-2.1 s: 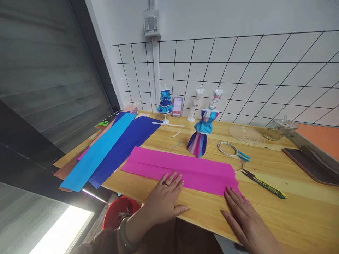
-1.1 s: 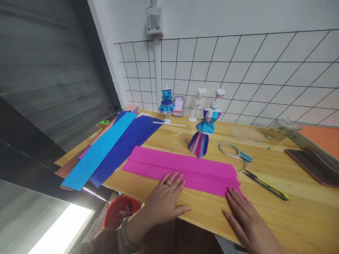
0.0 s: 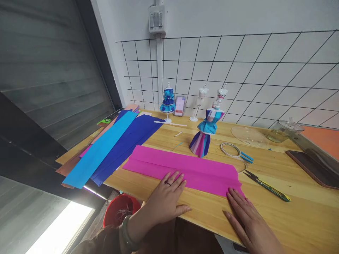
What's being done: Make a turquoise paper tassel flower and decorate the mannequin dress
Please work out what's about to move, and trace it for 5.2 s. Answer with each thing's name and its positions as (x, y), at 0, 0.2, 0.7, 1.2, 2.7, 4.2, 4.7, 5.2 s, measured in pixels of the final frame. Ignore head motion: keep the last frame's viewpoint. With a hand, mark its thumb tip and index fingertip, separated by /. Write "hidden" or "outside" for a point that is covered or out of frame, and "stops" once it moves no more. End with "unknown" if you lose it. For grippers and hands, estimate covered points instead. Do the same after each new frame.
small turquoise paper strip: (247, 156) (247, 156) (247, 156) (245, 154) (223, 110) (220, 109) stops
left hand: (190, 211)/(188, 183) (190, 211)/(188, 183) (189, 210)/(188, 182) (189, 209)/(189, 181) (211, 107)/(206, 102) (216, 110)/(213, 111) (214, 109)/(212, 111) (213, 109)/(210, 111)
right hand: (224, 217)/(225, 194) (226, 216)/(225, 194) (243, 171)/(239, 165) (246, 153)/(246, 154) (230, 112)/(227, 112) (227, 110)/(230, 106) stops

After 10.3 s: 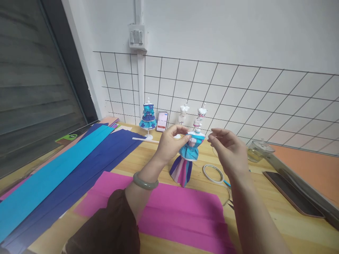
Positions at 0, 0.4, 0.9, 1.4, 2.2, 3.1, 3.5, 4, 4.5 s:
small turquoise paper strip: (198, 137) (197, 137) (197, 138) (197, 138) (197, 138) (197, 137) (197, 138) (202, 135) (206, 140)
left hand: (191, 136)/(189, 132) (192, 137)/(190, 133) (193, 137)/(192, 134) (193, 137)/(192, 133) (193, 138)/(190, 131) (191, 138)/(195, 136) (190, 138)/(194, 137) (192, 137)/(195, 135) (209, 145)/(206, 128)
right hand: (211, 137)/(211, 131) (204, 139)/(203, 140) (205, 139)/(205, 141) (207, 139)/(206, 143) (206, 138)/(208, 132) (207, 140)/(203, 137) (205, 141)/(202, 135) (207, 142)/(206, 134) (215, 146)/(213, 145)

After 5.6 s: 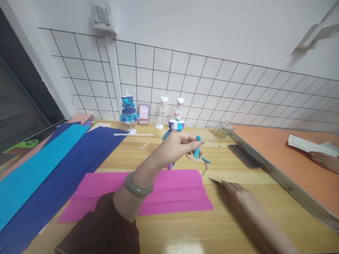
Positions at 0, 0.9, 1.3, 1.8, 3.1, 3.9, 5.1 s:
small turquoise paper strip: (198, 147) (216, 165) (217, 167) (215, 168) (193, 135) (180, 124) (179, 123)
black and yellow scissors: (221, 185) (227, 174) (227, 175) (232, 170) hidden (236, 177) (236, 177)
left hand: (205, 144)/(206, 148) (220, 171)/(220, 180) (220, 173)/(220, 182) (221, 171)/(219, 181) (192, 132)/(193, 131) (173, 123)/(174, 124) (174, 123)/(174, 124)
right hand: (228, 192)/(220, 187) (230, 175)/(216, 177) (230, 175)/(220, 183) (234, 171)/(223, 170) (197, 140)/(195, 139) (187, 125)/(188, 120) (186, 124)/(185, 127)

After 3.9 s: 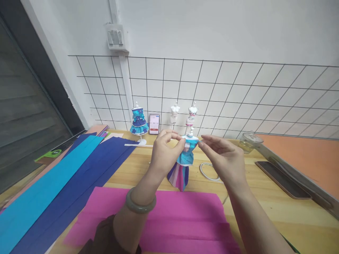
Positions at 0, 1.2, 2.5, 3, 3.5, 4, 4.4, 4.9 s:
left hand: (183, 140)/(185, 141) (184, 141)/(184, 142) (183, 140)/(182, 141) (182, 140)/(182, 141) (183, 140)/(182, 142) (183, 140)/(177, 137) (182, 140)/(174, 138) (182, 140)/(179, 139)
right hand: (201, 143)/(202, 137) (200, 142)/(198, 146) (198, 142)/(198, 145) (198, 142)/(198, 145) (198, 142)/(198, 145) (198, 143)/(203, 144) (198, 143)/(205, 144) (197, 146)/(190, 142)

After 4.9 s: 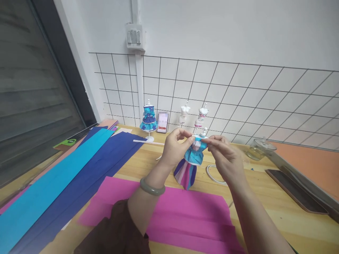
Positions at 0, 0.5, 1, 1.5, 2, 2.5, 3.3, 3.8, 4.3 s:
small turquoise paper strip: (198, 140) (195, 139) (201, 140) (201, 140) (201, 140) (201, 139) (203, 141) (203, 140) (206, 141)
left hand: (195, 138)/(191, 137) (191, 135)/(189, 135) (197, 138)/(190, 134) (198, 138)/(193, 135) (200, 142)/(199, 137) unknown
right hand: (210, 145)/(202, 141) (208, 145)/(200, 140) (208, 143)/(206, 139) (207, 145)/(206, 140) (210, 144)/(209, 143) (211, 145)/(210, 141) (212, 144)/(210, 145) (212, 144)/(211, 141) (210, 144)/(206, 137)

